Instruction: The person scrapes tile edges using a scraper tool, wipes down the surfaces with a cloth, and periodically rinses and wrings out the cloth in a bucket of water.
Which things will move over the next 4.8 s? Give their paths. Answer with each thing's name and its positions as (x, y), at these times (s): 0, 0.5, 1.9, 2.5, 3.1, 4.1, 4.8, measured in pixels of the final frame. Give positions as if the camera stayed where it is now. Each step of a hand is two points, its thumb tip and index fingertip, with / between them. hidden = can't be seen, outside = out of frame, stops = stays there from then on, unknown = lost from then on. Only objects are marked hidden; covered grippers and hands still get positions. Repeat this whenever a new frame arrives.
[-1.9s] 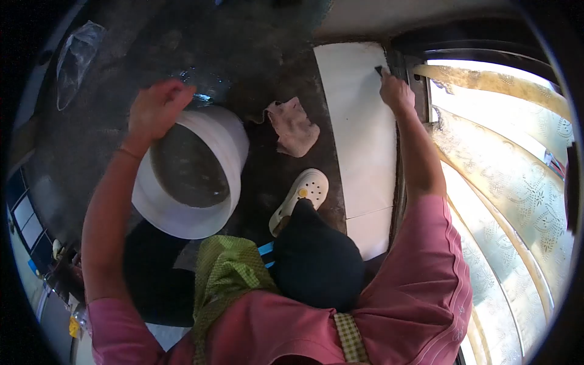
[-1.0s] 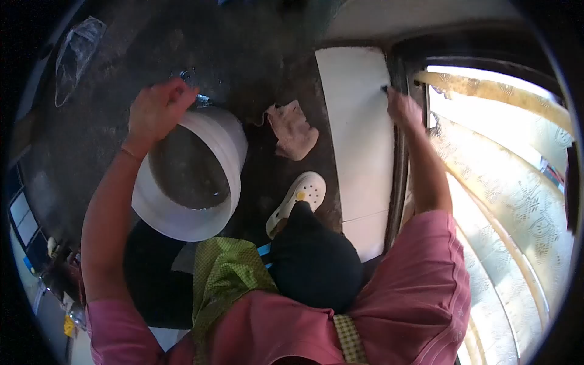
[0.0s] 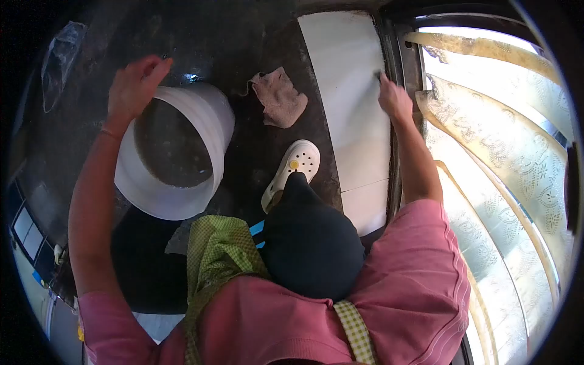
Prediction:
metal scraper with orange handle: (380, 78) (384, 86) (387, 127) (384, 173) (386, 184) (384, 182) (389, 163)
left hand: (167, 65)/(161, 67) (169, 62)/(164, 63) (165, 57)/(159, 59) (197, 94)/(191, 80) (230, 124)/(224, 97) (232, 116)/(222, 92) (236, 121)/(225, 97)
right hand: (383, 85)/(382, 80) (388, 97)/(386, 86) (390, 139)/(391, 128) (387, 184)/(388, 170) (386, 192)/(388, 182) (384, 190)/(386, 180) (390, 170)/(391, 160)

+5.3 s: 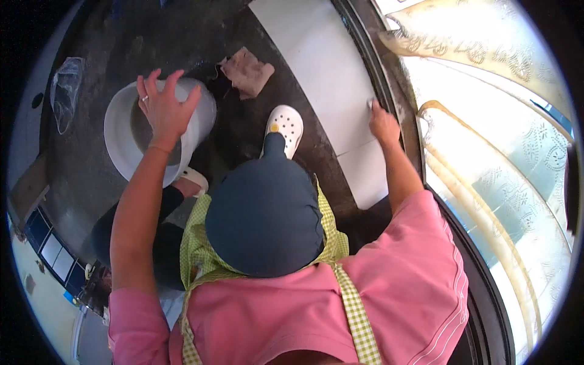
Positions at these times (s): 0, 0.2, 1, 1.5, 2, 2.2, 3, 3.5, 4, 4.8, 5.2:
metal scraper with orange handle: (372, 106) (361, 65) (355, 62) outside (257, 34) (210, 63) (275, 71) (300, 85) (320, 99) stops
beige and dark brown cloth: (247, 73) (247, 73) (247, 73) (247, 73) (247, 73) (247, 73) (247, 73) (245, 64) (140, 118) (345, 75) outside
left hand: (194, 90)/(181, 72) (193, 90)/(181, 72) (195, 89)/(180, 72) (191, 92)/(176, 73) (196, 70)/(185, 53) (181, 60)/(182, 59) (168, 123)/(168, 127) (171, 135)/(170, 130) (111, 124)/(133, 103) (147, 71)/(142, 67) (147, 74)/(140, 71)
right hand: (376, 113)/(374, 104) (365, 73)/(364, 64) (357, 66)/(357, 63) outside (254, 41)/(261, 29) (209, 74)/(211, 57) (271, 80)/(276, 72) (251, 73)/(248, 57) (125, 125)/(131, 103) (325, 69)/(357, 66) (293, 2)/outside

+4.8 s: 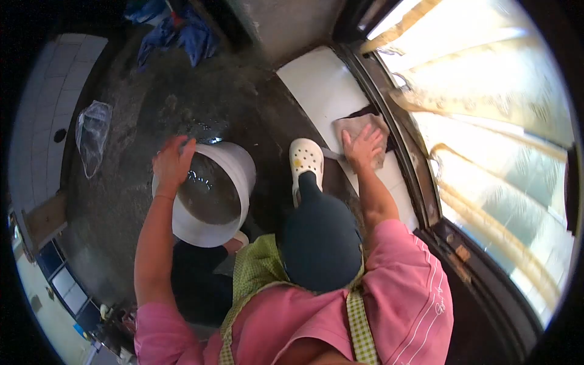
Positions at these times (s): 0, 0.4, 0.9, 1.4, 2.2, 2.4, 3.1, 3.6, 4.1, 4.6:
beige and dark brown cloth: (362, 137) (329, 61) (289, 83) (317, 63) (288, 85) (324, 51) (330, 62) (387, 163) (393, 186) (279, 114)
right hand: (345, 133)/(371, 126) (310, 69)/(323, 53) (280, 95)/(274, 86) (299, 68)/(307, 54) (283, 95)/(279, 82) (313, 60)/(317, 46) (317, 80)/(326, 59) (373, 178)/(390, 161) (381, 178)/(397, 176) (268, 130)/(259, 117)

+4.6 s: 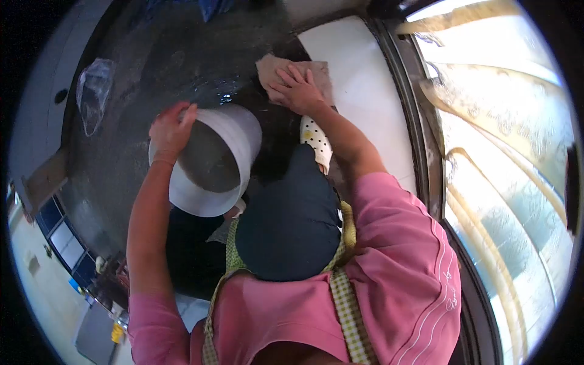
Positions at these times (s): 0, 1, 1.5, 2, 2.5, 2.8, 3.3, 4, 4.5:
beige and dark brown cloth: (295, 82) (282, 89) (247, 50) (285, 59) (260, 30) (276, 60) (261, 29) (179, 106) (201, 145)
left hand: (193, 106)/(185, 106) (196, 110)/(183, 107) (196, 111)/(181, 109) (196, 111)/(182, 108) (195, 112)/(181, 109) (197, 111)/(182, 107) (193, 113)/(178, 109) (132, 129)/(157, 111) (191, 153)/(178, 139)
right hand: (281, 97)/(273, 83) (283, 120)/(263, 103) (228, 75)/(222, 57) (276, 81)/(266, 58) (236, 39)/(250, 12) (263, 78)/(271, 54) (256, 44)/(255, 26) (184, 39)/(156, 65) (191, 143)/(170, 118)

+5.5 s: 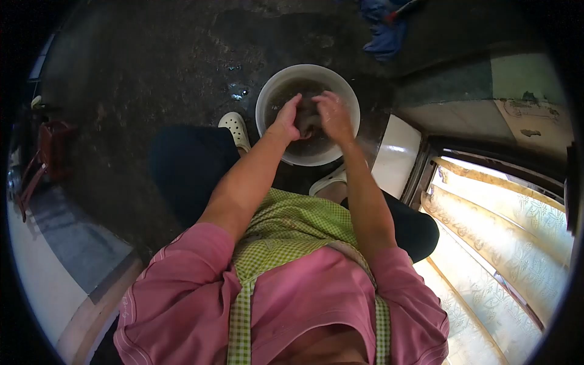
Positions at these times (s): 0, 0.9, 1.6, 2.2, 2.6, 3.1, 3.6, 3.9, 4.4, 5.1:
beige and dark brown cloth: (308, 119) (322, 114) (306, 126) (301, 112) (301, 109) (299, 105) (319, 122) (329, 115) (316, 131) (297, 129)
left hand: (300, 93)/(310, 101) (311, 107)/(308, 110) (296, 128)/(294, 132) (289, 89)/(299, 102) (293, 88)/(309, 91) (300, 91)/(309, 95) (308, 127)/(311, 115) (302, 103)/(300, 102) (317, 121)/(319, 99) (288, 151)/(286, 143)
right hand: (318, 106)/(318, 97) (320, 91)/(320, 96) (311, 123)/(315, 122) (316, 106)/(308, 102) (285, 123)/(303, 98) (298, 96)/(308, 97) (335, 104)/(331, 95) (357, 101)/(357, 90) (314, 105)/(315, 96) (308, 128)/(310, 123)

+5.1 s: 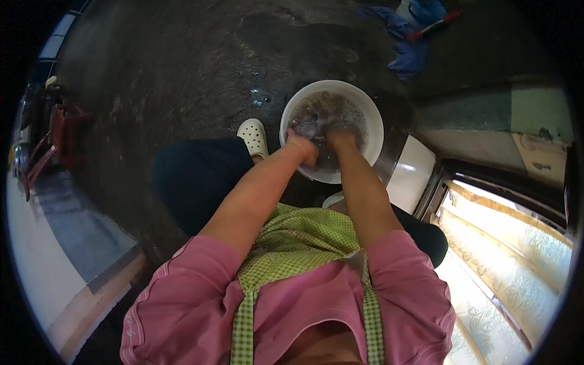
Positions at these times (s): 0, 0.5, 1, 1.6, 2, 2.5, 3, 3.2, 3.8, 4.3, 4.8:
beige and dark brown cloth: (319, 142) (330, 145) (335, 133) (348, 132) (333, 137) (321, 136) (334, 138) (305, 143) (343, 128) (340, 133) (340, 110)
left hand: (310, 164)/(309, 156) (320, 112)/(330, 122) (317, 121)/(328, 122) (349, 157)/(344, 131) (335, 121)/(335, 110) (322, 106)/(332, 111) (321, 111)/(334, 122) (318, 109)/(339, 124) (346, 111)/(340, 116) (360, 132)/(351, 130) (341, 114)/(345, 82)
right hand: (330, 142)/(332, 137) (327, 137)/(325, 129) (352, 126)/(350, 115) (340, 119)/(341, 110) (345, 116)/(341, 108) (322, 137)/(332, 123) (335, 140)/(334, 128) (311, 166)/(302, 160) (357, 108)/(352, 105) (340, 112)/(333, 112) (347, 116)/(337, 89)

